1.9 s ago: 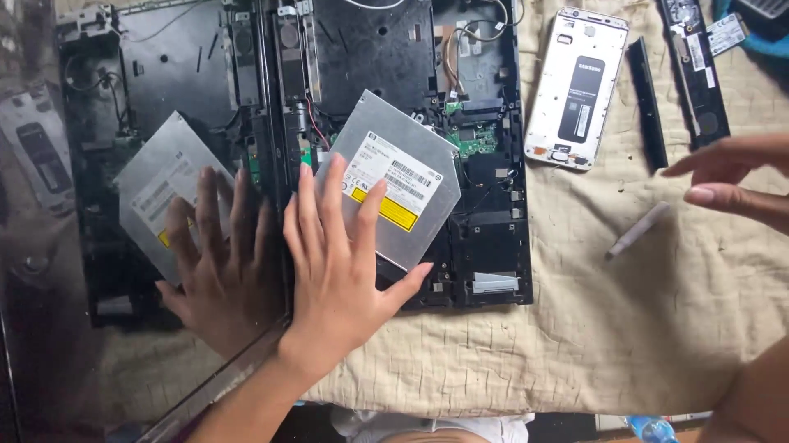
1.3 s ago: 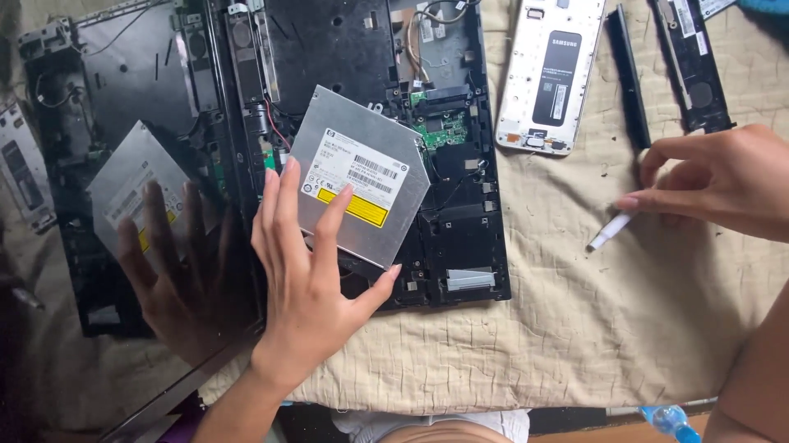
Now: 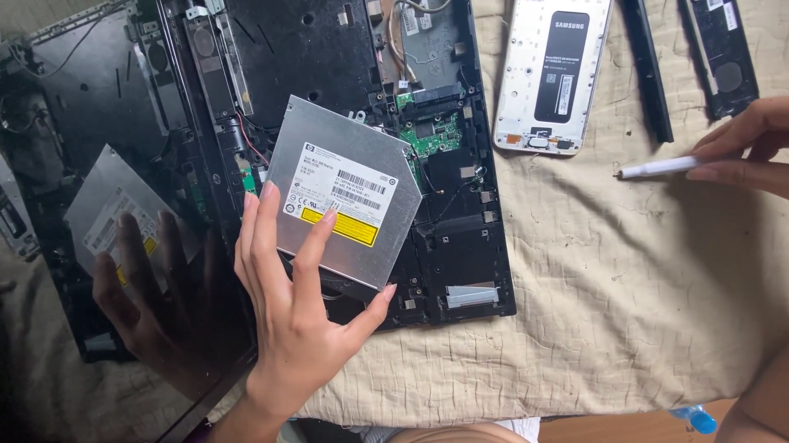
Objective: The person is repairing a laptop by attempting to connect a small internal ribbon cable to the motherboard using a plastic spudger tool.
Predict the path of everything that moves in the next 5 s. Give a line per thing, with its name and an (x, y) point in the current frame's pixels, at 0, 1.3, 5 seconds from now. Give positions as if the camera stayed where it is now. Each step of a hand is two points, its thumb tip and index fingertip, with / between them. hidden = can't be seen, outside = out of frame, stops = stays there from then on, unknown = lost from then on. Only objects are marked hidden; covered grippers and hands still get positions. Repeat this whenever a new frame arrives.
white screwdriver handle: (660, 167) (630, 185) (338, 346)
left hand: (386, 286)/(333, 213) (383, 286)/(326, 212) (330, 355)/(341, 335)
right hand: (703, 179)/(710, 159) (651, 189)/(624, 178) unknown

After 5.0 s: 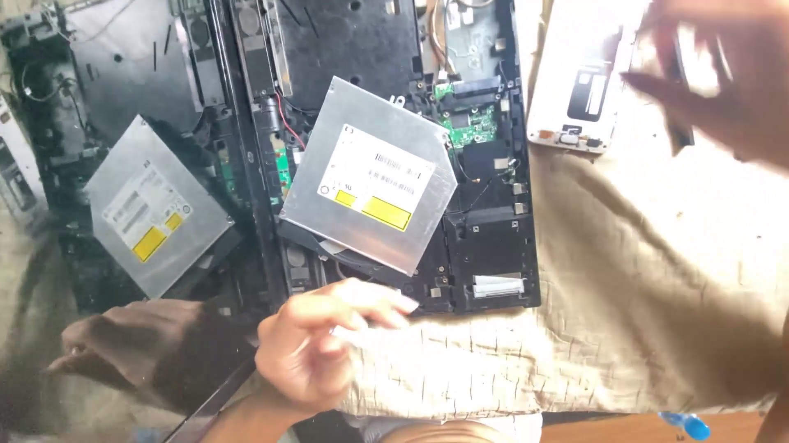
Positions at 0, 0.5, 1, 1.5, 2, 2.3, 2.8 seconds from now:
white screwdriver handle: (349, 336) (347, 270) (384, 265) (434, 317) (452, 314) (452, 311) (446, 338)
left hand: (348, 341)/(355, 324) (356, 295)/(387, 277) (406, 275)/(399, 279) (435, 321)/(435, 317) (446, 316)/(451, 308) (447, 312)/(451, 303) (450, 322)/(446, 319)

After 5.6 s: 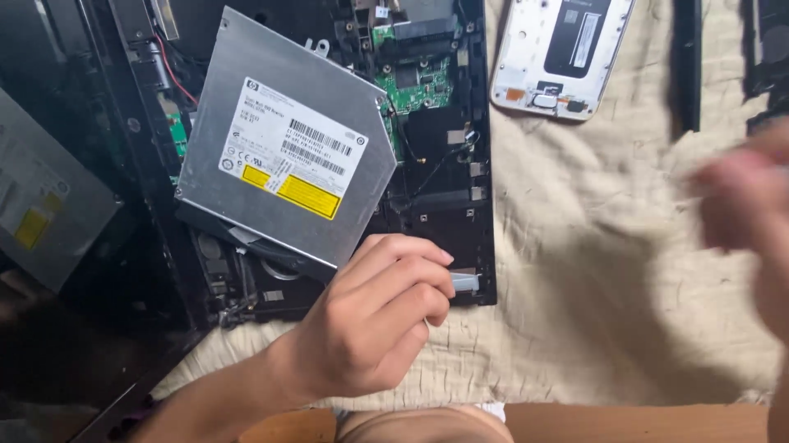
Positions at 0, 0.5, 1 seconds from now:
left hand: (431, 310)/(439, 316) (420, 301)/(441, 302) (435, 341)/(451, 249)

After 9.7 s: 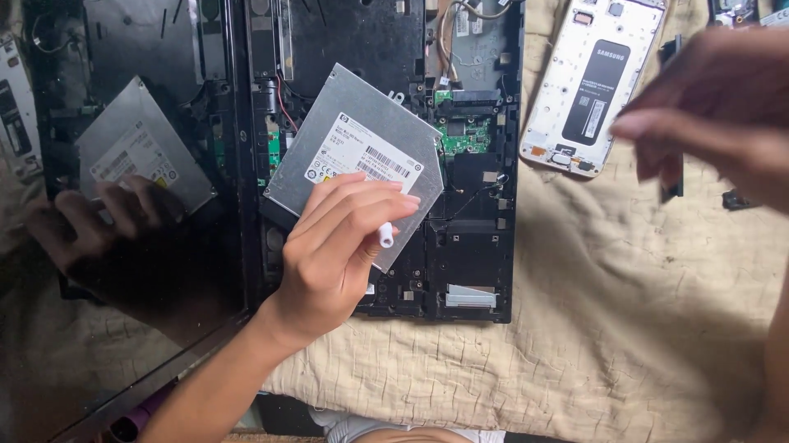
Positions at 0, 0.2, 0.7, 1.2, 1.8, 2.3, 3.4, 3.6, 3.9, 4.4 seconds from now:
white screwdriver handle: (386, 234) (388, 235) (402, 242) (410, 246) (409, 252) (410, 269) (407, 261) (406, 270) stops
small metal screwdriver bit: hidden hidden (461, 278) (434, 254) (425, 261) (425, 284) (429, 283) (433, 297) (426, 288) (427, 296)
left hand: (391, 227)/(409, 210) (395, 225)/(411, 211) (405, 228)/(419, 216) (400, 230)/(421, 219) (398, 232)/(417, 224) (414, 239)/(417, 234) (416, 242)/(411, 231) (410, 245)/(411, 239) (411, 242)/(411, 236) (413, 249)/(409, 240)
right hand: (607, 137)/(615, 145) (547, 196)/(548, 194) (485, 263)/(473, 242) (471, 266)/(452, 252) (437, 264)/(442, 255) (448, 293)/(444, 284) (438, 343)/(441, 308) (451, 339)/(445, 311) (434, 327)/(437, 304) (442, 336)/(435, 314)

